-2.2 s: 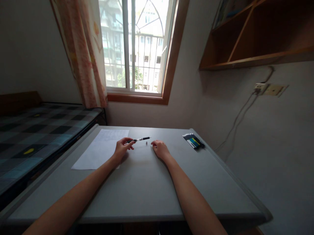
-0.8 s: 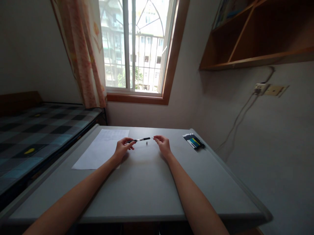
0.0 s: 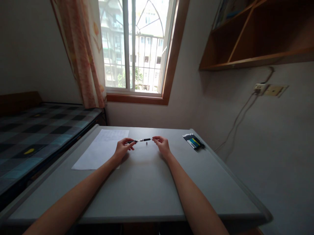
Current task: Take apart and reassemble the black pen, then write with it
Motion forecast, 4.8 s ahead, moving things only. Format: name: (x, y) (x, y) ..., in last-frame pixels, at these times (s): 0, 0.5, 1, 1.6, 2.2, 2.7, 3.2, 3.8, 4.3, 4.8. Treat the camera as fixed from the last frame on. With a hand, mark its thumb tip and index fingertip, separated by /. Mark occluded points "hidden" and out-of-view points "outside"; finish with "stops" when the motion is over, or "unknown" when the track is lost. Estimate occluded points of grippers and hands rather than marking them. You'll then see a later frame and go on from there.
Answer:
silver pen tip cone: (147, 144) (147, 144) (147, 144) (147, 144) (147, 144) (147, 144) (148, 145) (151, 144) (153, 139) (152, 139)
right hand: (153, 139)/(152, 138) (152, 140)/(151, 139) (153, 139)/(153, 139) (153, 140)/(152, 140) (152, 143)/(150, 139) (146, 151)/(145, 144) (150, 148)/(146, 147) (151, 144)/(149, 143) (155, 138)/(155, 136) (154, 139)/(154, 136)

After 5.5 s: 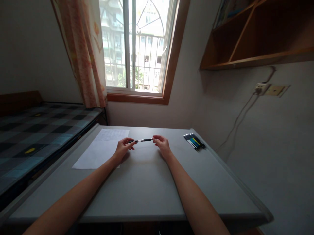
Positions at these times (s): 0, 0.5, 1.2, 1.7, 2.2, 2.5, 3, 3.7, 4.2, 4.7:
right hand: (154, 140)/(153, 137) (153, 140)/(153, 138) (153, 140)/(151, 139) (153, 139)/(150, 140) (155, 136)/(152, 138) (153, 139)/(152, 138) (153, 138)/(152, 147) (151, 140)/(151, 144) (150, 142)/(151, 142) (151, 140)/(151, 141)

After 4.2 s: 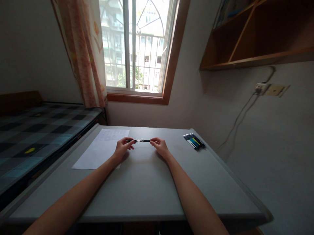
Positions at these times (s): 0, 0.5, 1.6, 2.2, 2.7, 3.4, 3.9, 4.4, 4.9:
black pen: (138, 140) (138, 140) (139, 142) (139, 141) (139, 141) (140, 139) (140, 140) (140, 140) (148, 141)
left hand: (134, 141)/(134, 140) (134, 141)/(133, 140) (136, 144)/(134, 142) (135, 142)/(134, 141) (136, 142)/(134, 141) (135, 142)/(132, 137) (132, 139)/(130, 136) (135, 143)/(132, 142) (140, 151)/(140, 145)
right hand: (150, 142)/(150, 142) (151, 140)/(151, 141) (152, 140)/(153, 148) (151, 140)/(151, 143) (151, 140)/(153, 148) (152, 139)/(151, 144) (149, 143)/(149, 143) (147, 143)/(145, 139) (140, 149)/(139, 143)

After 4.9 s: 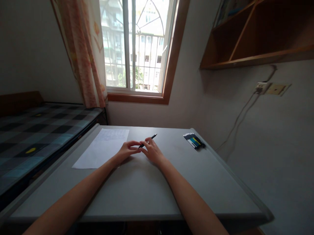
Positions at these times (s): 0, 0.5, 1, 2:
black pen: (148, 140) (155, 141) stops
right hand: (140, 149)/(139, 143) (142, 149)/(144, 146) stops

